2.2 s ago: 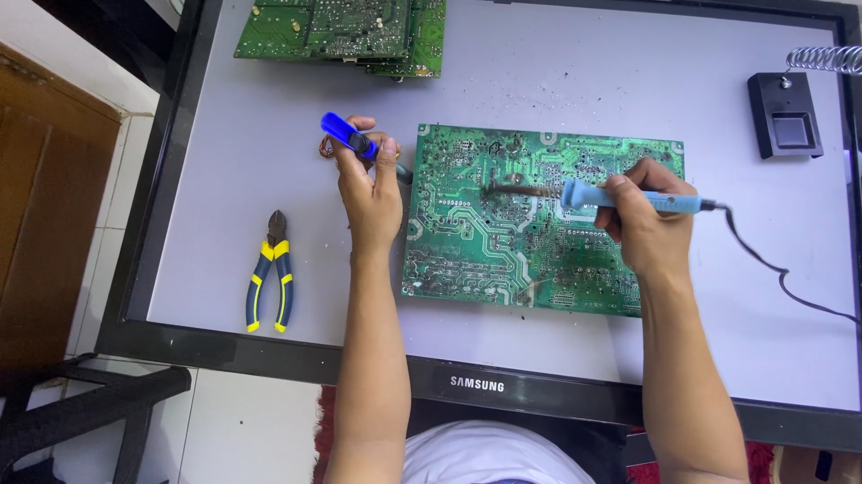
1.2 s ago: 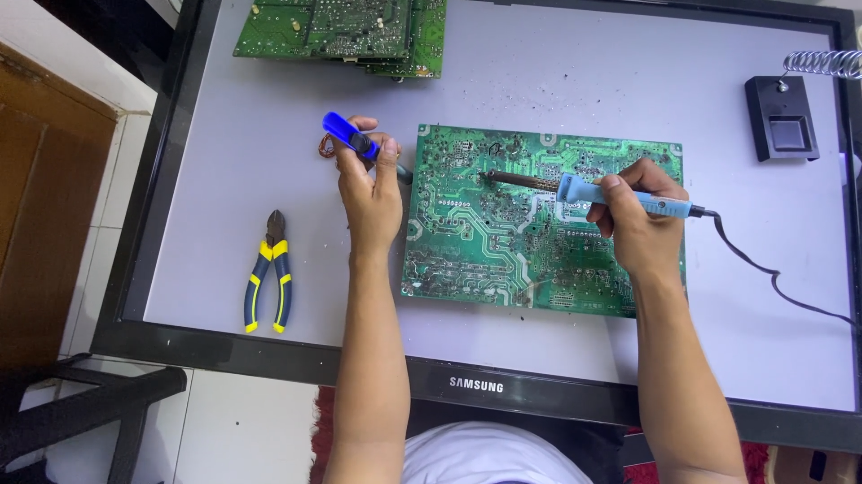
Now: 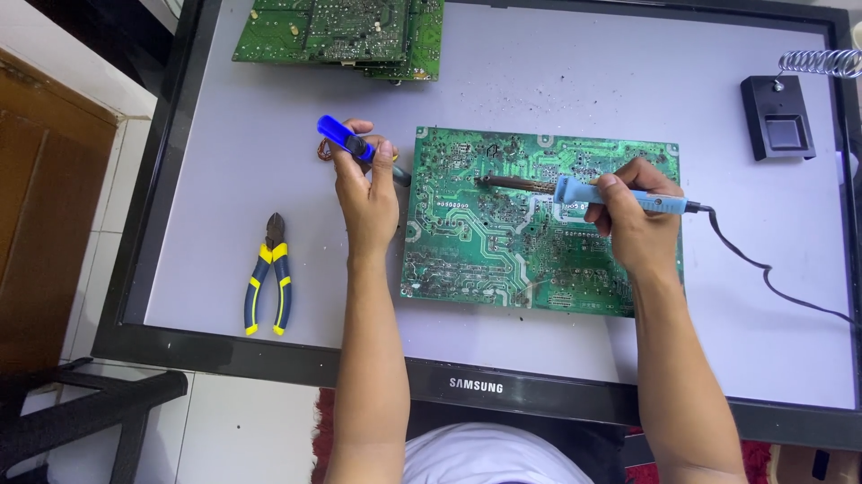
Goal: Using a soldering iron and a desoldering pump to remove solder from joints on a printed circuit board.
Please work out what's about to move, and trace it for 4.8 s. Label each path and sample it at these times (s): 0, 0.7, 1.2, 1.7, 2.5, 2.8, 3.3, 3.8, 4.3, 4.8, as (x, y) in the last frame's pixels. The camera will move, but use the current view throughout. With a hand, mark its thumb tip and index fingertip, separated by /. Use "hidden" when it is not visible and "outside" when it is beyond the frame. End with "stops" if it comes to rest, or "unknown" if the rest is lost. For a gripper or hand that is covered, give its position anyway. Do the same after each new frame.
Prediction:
light blue soldering iron: (587, 194) (590, 195) (585, 192) (572, 166) (563, 165) (574, 148) (559, 183) (570, 178) (581, 178) (570, 180)
blue and silver desoldering pump: (366, 152) (367, 152) (367, 151) (369, 151) (370, 151) (369, 151) (371, 151) (348, 144) (387, 127) (408, 137)
left hand: (382, 144)/(368, 131) (382, 143)/(369, 131) (383, 143)/(371, 131) (385, 144)/(374, 133) (386, 144)/(376, 133) (386, 144)/(376, 135) (388, 144)/(378, 134) (363, 131)/(348, 115) (404, 118)/(394, 98) (424, 128)/(415, 110)
right hand: (601, 175)/(600, 198) (604, 176)/(604, 199) (599, 175)/(599, 198) (581, 147)/(577, 173) (555, 148)/(562, 172) (579, 124)/(577, 152) (547, 173)/(568, 190) (564, 161)/(569, 187) (586, 155)/(588, 181) (568, 161)/(574, 187)

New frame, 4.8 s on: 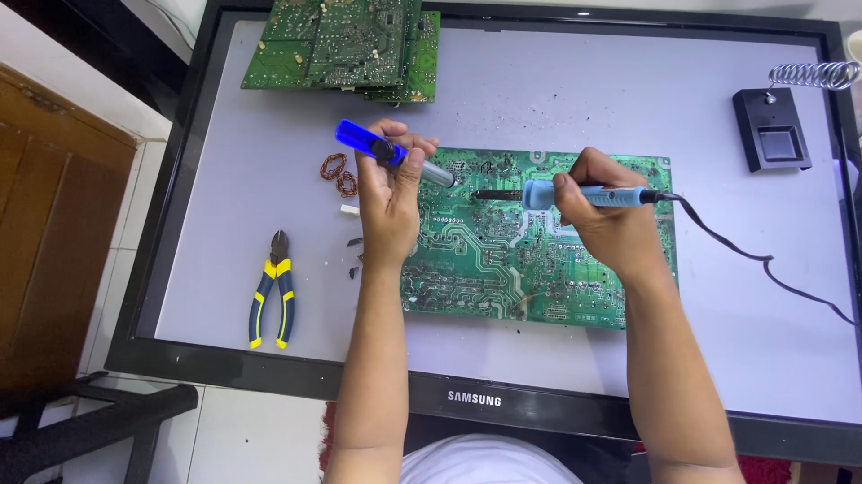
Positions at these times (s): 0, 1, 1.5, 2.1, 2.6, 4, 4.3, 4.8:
light blue soldering iron: (558, 195) (579, 185) (600, 174) (572, 187) stops
blue and silver desoldering pump: (399, 157) (426, 161) (405, 161) (361, 171) (372, 175) (368, 165) stops
left hand: (414, 149)/(405, 132) (445, 157)/(438, 144) (418, 154)/(411, 139) (325, 155)/(367, 161) (340, 154)/(388, 174) (379, 152)/(380, 144) (381, 151)/(380, 146) (387, 155)/(380, 144)
right hand: (554, 177)/(562, 201) (577, 162)/(582, 187) (611, 148)/(622, 181) (576, 173)/(578, 188) (579, 166)/(578, 178) (583, 165)/(583, 176) (583, 166)/(583, 178) (578, 169)/(585, 188)

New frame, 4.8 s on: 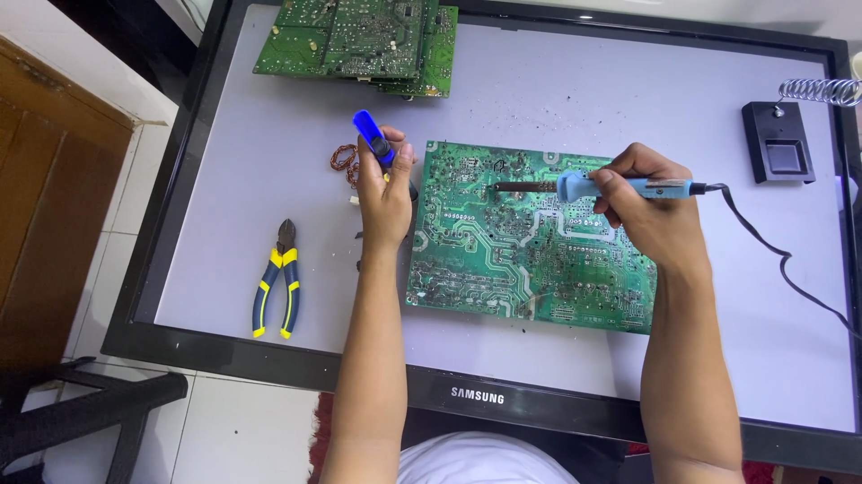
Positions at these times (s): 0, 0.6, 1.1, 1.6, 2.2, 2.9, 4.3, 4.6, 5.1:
light blue soldering iron: (591, 187) (590, 186) (584, 187) (578, 190) (586, 185) (595, 179) (637, 178) (663, 176) (618, 179)
blue and silver desoldering pump: (387, 156) (386, 156) (388, 155) (355, 152) (379, 154) (398, 156) (445, 161) (453, 158) (359, 156)
left hand: (405, 148)/(398, 137) (403, 148)/(396, 137) (400, 145)/(394, 140) (375, 139)/(361, 132) (390, 146)/(384, 135) (409, 147)/(401, 139) (465, 161)/(456, 149) (476, 160)/(472, 154) (372, 144)/(363, 135)
right hand: (596, 171)/(603, 190) (596, 172)/(600, 191) (590, 172)/(590, 190) (590, 170)/(588, 196) (592, 168)/(593, 188) (605, 161)/(603, 180) (643, 164)/(651, 183) (673, 157)/(686, 180) (621, 165)/(623, 178)

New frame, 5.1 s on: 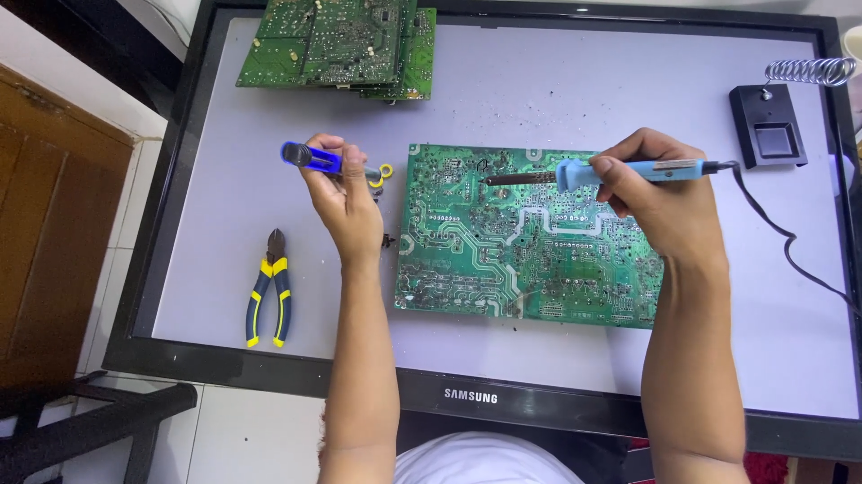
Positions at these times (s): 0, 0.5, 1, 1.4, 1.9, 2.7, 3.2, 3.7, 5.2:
light blue soldering iron: (594, 173) (585, 166) (565, 167) (566, 192) (560, 217) (564, 214) (564, 213) (562, 214) (538, 195)
blue and silver desoldering pump: (335, 165) (366, 173) (365, 163) (368, 167) (354, 167) (356, 165) (357, 162) (359, 161) (314, 159)
left hand: (347, 152)/(339, 144) (337, 159)/(380, 177) (353, 152)/(373, 141) (353, 157)/(379, 155) (355, 152)/(364, 149) (361, 150)/(367, 146) (367, 150)/(368, 146) (373, 152)/(365, 145) (330, 147)/(317, 137)
right hand: (596, 159)/(599, 172) (583, 165)/(582, 156) (571, 155)/(565, 153) (570, 186)/(568, 185) (572, 219)/(564, 210) (578, 213)/(570, 204) (580, 211)/(574, 203) (578, 213)/(570, 205) (532, 206)/(524, 195)

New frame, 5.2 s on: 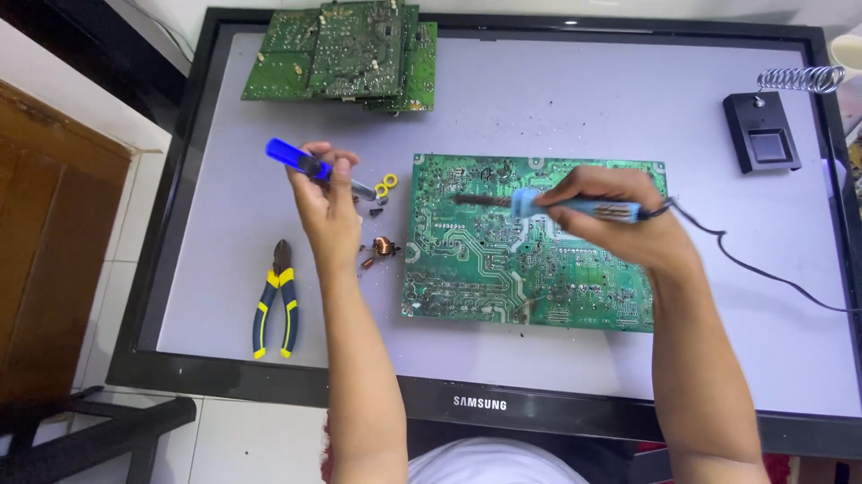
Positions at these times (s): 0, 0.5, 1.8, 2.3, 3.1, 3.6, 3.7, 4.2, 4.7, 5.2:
light blue soldering iron: (547, 203) (575, 189) (577, 183) (577, 185) (576, 189) (576, 192) (575, 192) (560, 213) (563, 202) (571, 198)
blue and silver desoldering pump: (325, 171) (322, 174) (347, 172) (355, 171) (387, 173) (401, 173) (401, 173) (406, 173) (401, 173) (399, 172)
left hand: (340, 159)/(328, 149) (337, 158)/(322, 152) (361, 160)/(344, 147) (370, 161)/(354, 147) (402, 162)/(390, 147) (420, 166)/(407, 151) (420, 165)/(407, 151) (425, 166)/(413, 154) (419, 165)/(408, 152) (417, 165)/(406, 153)
right hand: (542, 214)/(533, 204) (585, 176)/(575, 176) (590, 163)/(581, 170) (584, 164)/(582, 174) (587, 168)/(579, 178) (587, 171)/(577, 181) (583, 175)/(576, 183) (550, 209)/(549, 204) (564, 197)/(561, 195) (583, 188)/(573, 189)

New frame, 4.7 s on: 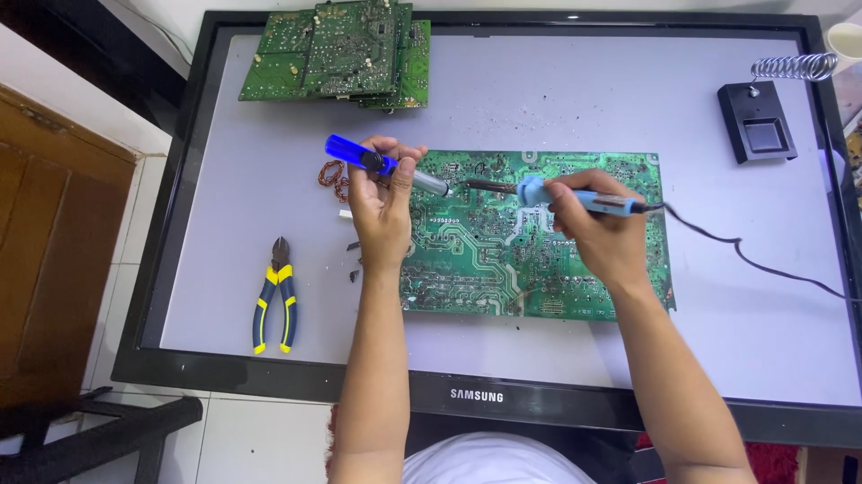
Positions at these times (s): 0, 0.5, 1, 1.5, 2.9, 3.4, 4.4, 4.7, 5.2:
light blue soldering iron: (551, 194) (560, 190) (564, 191) (562, 194) (573, 190) (572, 187) (563, 191) (561, 193) (553, 195)
blue and silver desoldering pump: (391, 167) (388, 166) (387, 167) (391, 167) (416, 165) (358, 164) (370, 173) (367, 170) (363, 169)
left hand: (407, 159)/(397, 146) (405, 159)/(395, 147) (404, 159)/(393, 146) (411, 160)/(398, 147) (437, 159)/(430, 149) (376, 152)/(369, 146) (354, 156)/(390, 163) (357, 158)/(379, 148) (361, 158)/(375, 148)
right hand: (551, 189)/(549, 186) (571, 180)/(561, 181) (578, 181)/(567, 180) (577, 185)/(566, 183) (589, 174)/(579, 179) (587, 174)/(575, 176) (580, 176)/(568, 178) (578, 178)/(565, 180) (566, 180)/(556, 183)

